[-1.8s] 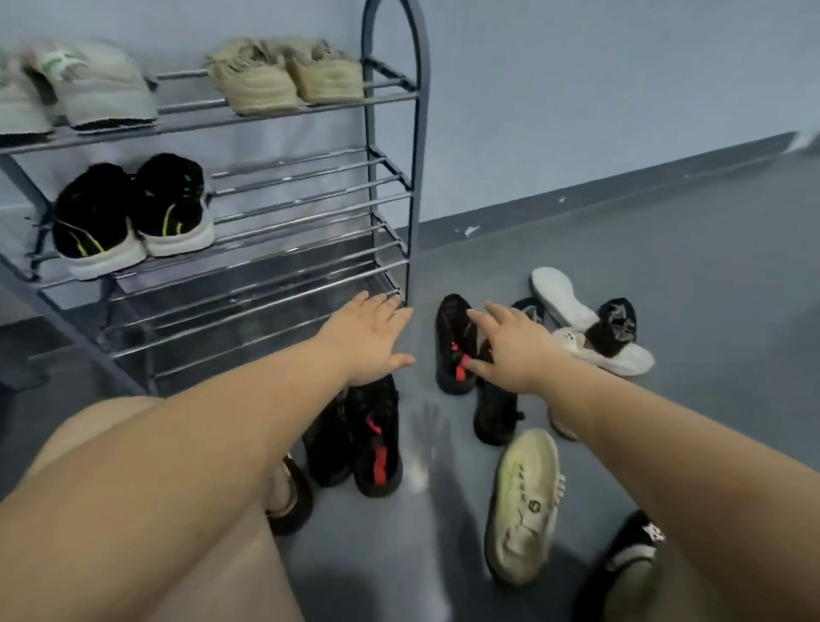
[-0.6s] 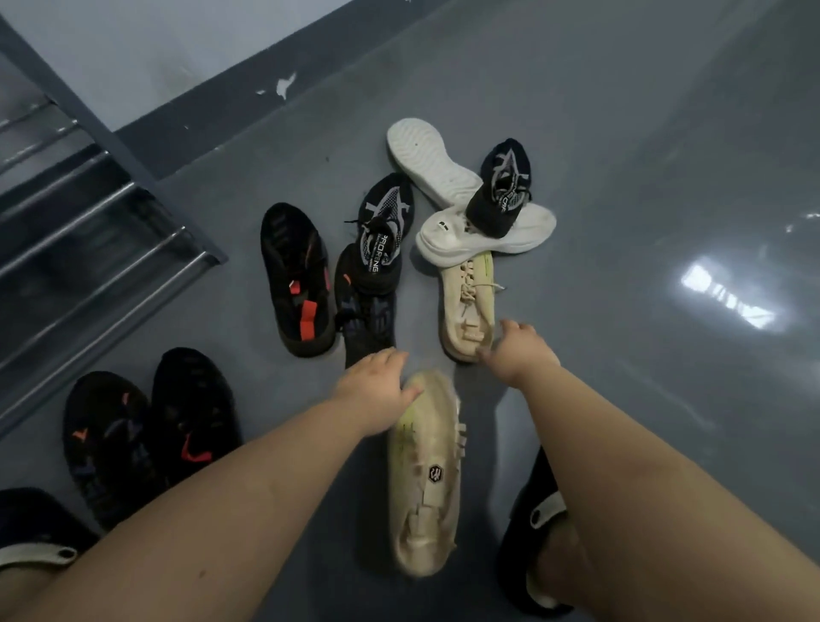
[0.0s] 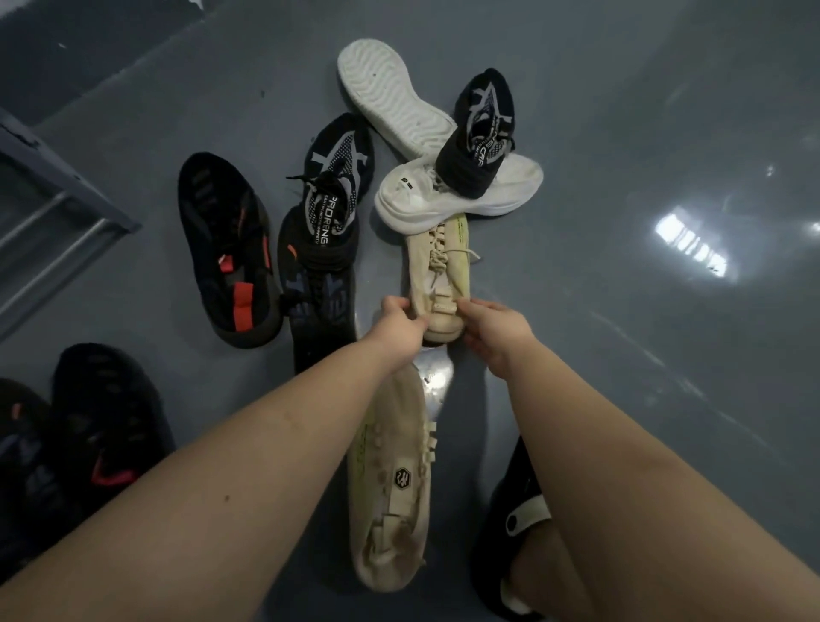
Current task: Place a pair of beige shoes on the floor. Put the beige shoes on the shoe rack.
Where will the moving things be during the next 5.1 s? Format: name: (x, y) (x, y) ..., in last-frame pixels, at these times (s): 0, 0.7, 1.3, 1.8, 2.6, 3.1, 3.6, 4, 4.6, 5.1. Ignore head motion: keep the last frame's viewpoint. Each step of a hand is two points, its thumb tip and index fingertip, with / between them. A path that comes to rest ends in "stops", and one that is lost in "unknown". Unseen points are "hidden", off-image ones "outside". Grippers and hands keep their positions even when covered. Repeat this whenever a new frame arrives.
beige sneaker with round black logo: (391, 481) (391, 481) (388, 468) (391, 456) (328, 469) outside outside hidden outside outside
beige sneaker with loose laces: (438, 273) (430, 344) (464, 438) (463, 443) (440, 390) (45, 234) outside outside outside outside
left hand: (426, 313)/(410, 304) (400, 464)/(387, 429) (354, 556)/(337, 520) (385, 543)/(360, 511) outside/(302, 574) unknown
right hand: (452, 304)/(452, 305) (431, 436)/(427, 436) (492, 568)/(476, 516) (488, 563)/(471, 520) (473, 564)/(442, 514) outside unknown

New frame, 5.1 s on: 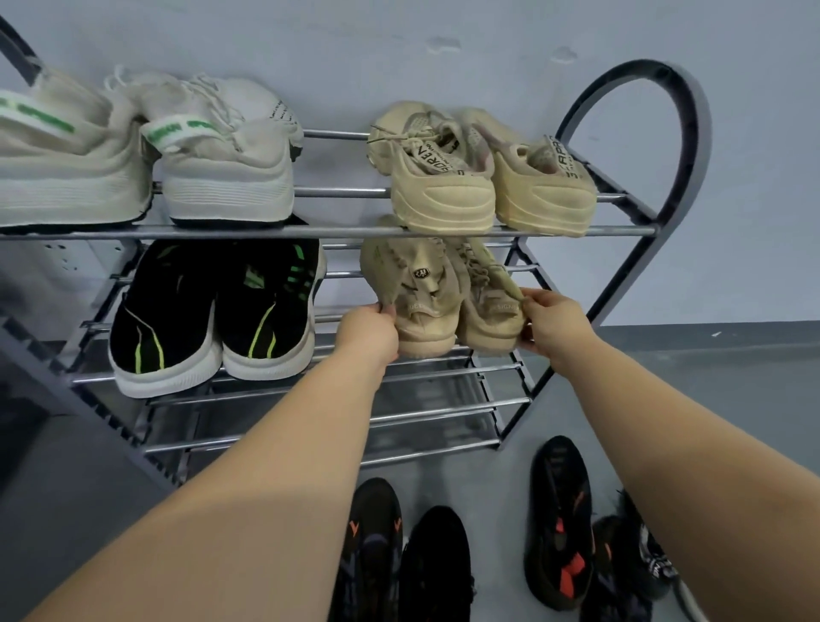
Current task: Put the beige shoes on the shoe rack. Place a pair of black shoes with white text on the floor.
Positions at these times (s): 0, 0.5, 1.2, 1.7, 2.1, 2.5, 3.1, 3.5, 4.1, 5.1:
black sneaker with white text: (647, 549) (647, 549) (647, 549) (647, 549) (647, 549) (663, 523) (668, 535) (706, 542) (700, 537) outside
black sneaker with white text: (816, 579) (816, 579) (816, 579) (816, 579) (816, 579) (816, 579) (816, 579) (816, 571) (804, 574) outside
left hand: (388, 303)/(394, 304) (411, 304)/(390, 306) (611, 597)/(611, 510) outside/(625, 579) (643, 600)/(633, 554) (641, 561)/(614, 533) (656, 564)/(626, 542) (684, 569)/(685, 563) (679, 561)/(675, 554) outside
right hand: (525, 299)/(508, 292) (518, 309)/(523, 300) (689, 621)/(706, 546) outside/(719, 608) (663, 603)/(692, 579) (658, 552)/(678, 560) (674, 568)/(682, 564) (781, 580)/(807, 607) (786, 584)/(800, 614) outside

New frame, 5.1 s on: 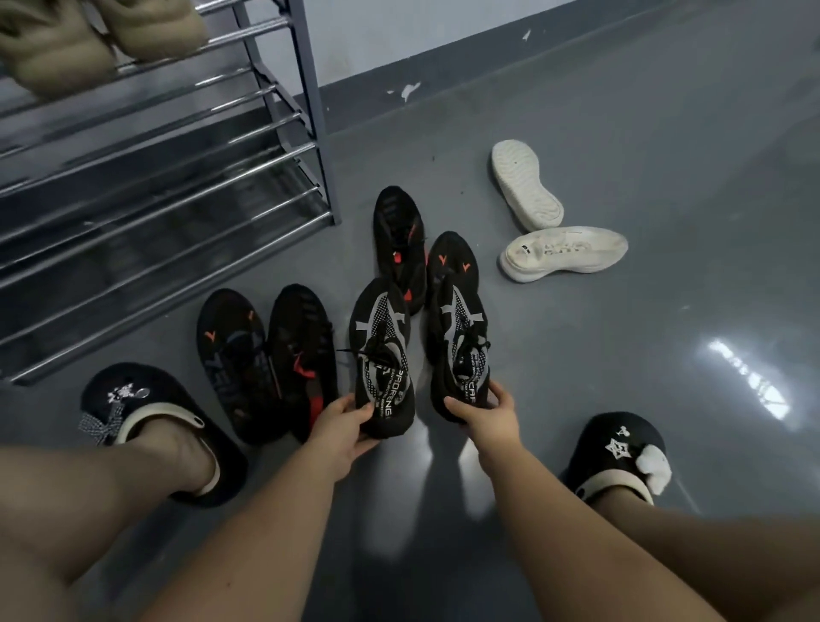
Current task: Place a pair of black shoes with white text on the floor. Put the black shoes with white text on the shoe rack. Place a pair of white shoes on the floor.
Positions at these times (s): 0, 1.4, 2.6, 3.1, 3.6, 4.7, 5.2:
black sneaker with white text: (382, 357) (107, 341) outside outside outside outside outside
black sneaker with white text: (460, 349) (298, 263) (33, 216) (27, 224) (38, 226) (13, 205) (13, 205)
left hand: (374, 407)/(372, 393) (128, 389)/(153, 364) outside outside outside (276, 227)/(245, 157) (478, 265)/(459, 216)
right hand: (442, 405)/(480, 385) (332, 327)/(322, 325) (20, 234)/(36, 236) (9, 242)/(31, 245) (15, 235)/(44, 243) (327, 241)/(348, 159) (540, 280)/(559, 238)

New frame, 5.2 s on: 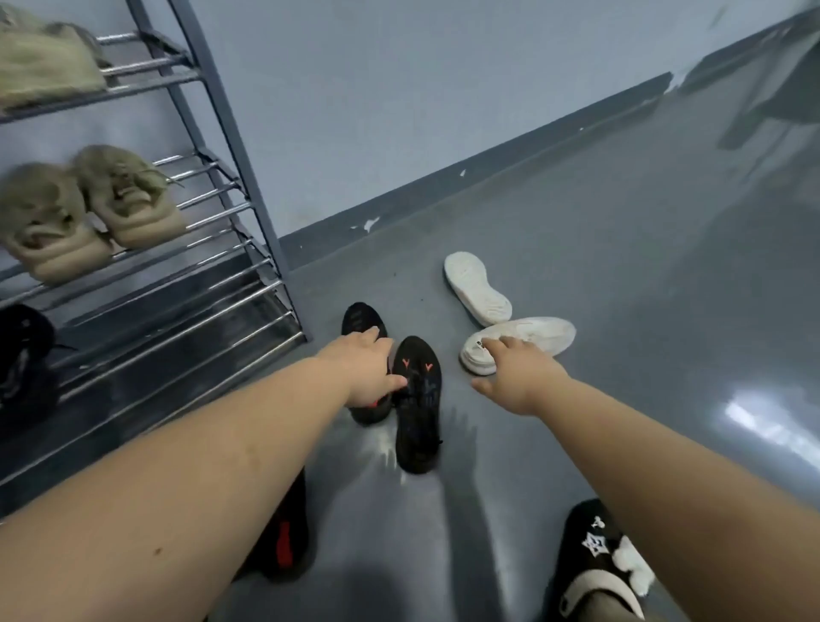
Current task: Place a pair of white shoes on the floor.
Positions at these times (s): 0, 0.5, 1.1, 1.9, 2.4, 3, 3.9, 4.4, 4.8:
white sneaker: (477, 287) (477, 287) (475, 286) (409, 300) (393, 419) (399, 455) (395, 451) (455, 468) (486, 484)
left hand: (407, 374)/(392, 331) (464, 337)/(447, 316) (483, 318)/(472, 315) (405, 315)/(390, 312) (381, 457)/(362, 416) (367, 485)/(393, 509) (370, 501)/(375, 488) (436, 505)/(438, 501) (467, 523)/(470, 523)
right hand: (469, 379)/(485, 339) (503, 341)/(513, 321) (498, 305)/(518, 306) (425, 326)/(422, 326) (382, 422)/(385, 437) (407, 447)/(387, 460) (405, 487)/(395, 475) (464, 502)/(459, 492) (491, 520)/(487, 513)

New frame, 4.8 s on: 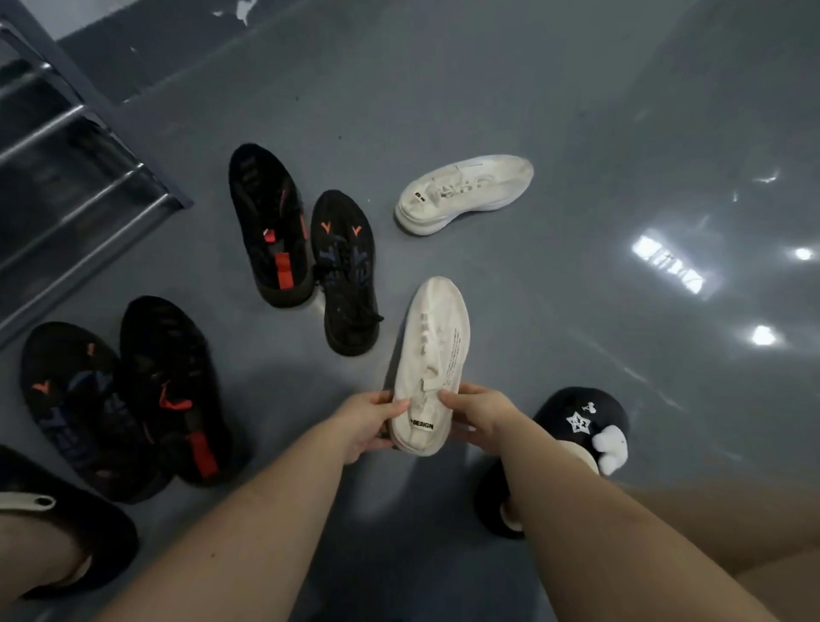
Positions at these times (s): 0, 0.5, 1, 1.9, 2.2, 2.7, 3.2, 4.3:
white sneaker: (464, 192) (464, 192) (464, 192) (452, 203) (387, 234) (325, 383) (339, 380) (339, 357)
left hand: (410, 404)/(413, 400) (403, 340)/(400, 333) (400, 236)/(394, 224) (422, 227)/(409, 232) (366, 280)/(370, 277) (298, 417)/(315, 420) (324, 433)/(337, 420) (322, 417)/(322, 401)
right hand: (436, 398)/(431, 389) (453, 337)/(464, 341) (439, 209)/(445, 221) (441, 225)/(442, 232) (400, 276)/(401, 269) (345, 434)/(347, 413) (392, 414)/(398, 402) (419, 411)/(424, 409)

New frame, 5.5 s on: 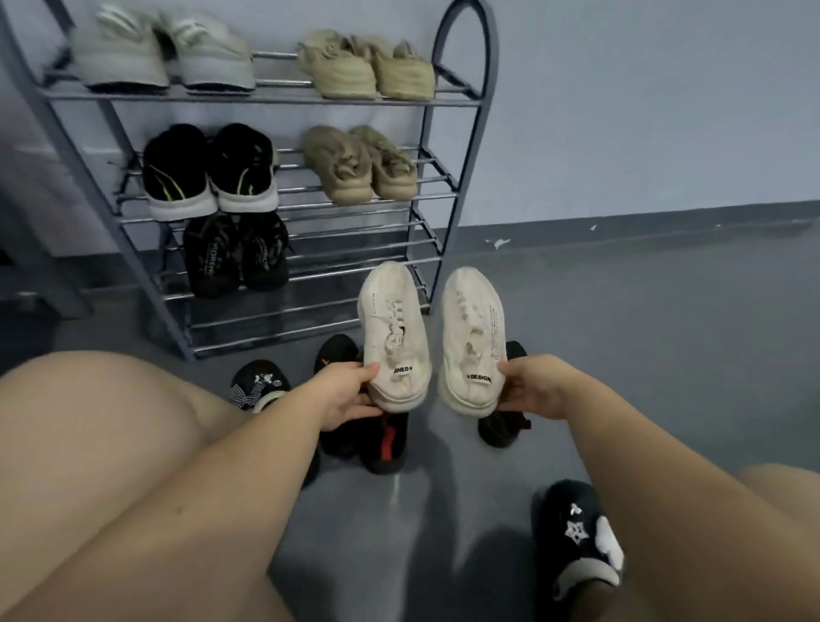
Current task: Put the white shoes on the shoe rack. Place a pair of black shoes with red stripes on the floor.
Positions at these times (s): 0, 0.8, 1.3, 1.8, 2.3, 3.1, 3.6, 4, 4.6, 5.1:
white sneaker: (473, 341) (403, 258) (385, 246) (384, 245) (384, 238) stops
white sneaker: (393, 336) (352, 253) (342, 249) (342, 249) (342, 242) stops
black sneaker with red stripe: (473, 348) (473, 348) (473, 348) (473, 348) (473, 348) (473, 348) (473, 348) (474, 342) (465, 351) (434, 401)
left hand: (381, 367)/(389, 369) (341, 271)/(347, 279) (331, 256)/(335, 265) (331, 253)/(334, 265) (340, 270)/(310, 264) (421, 398)/(403, 396) (451, 375)/(439, 381) (463, 361)/(454, 362) (448, 366)/(441, 365) (416, 417)/(410, 417)
right hand: (498, 370)/(487, 372) (429, 275)/(423, 279) (404, 241)/(399, 251) (401, 238)/(397, 249) (420, 257)/(418, 254) (476, 405)/(484, 402) (484, 373)/(490, 372) (490, 366)/(493, 366) (480, 362)/(482, 366) (446, 409)/(443, 409)

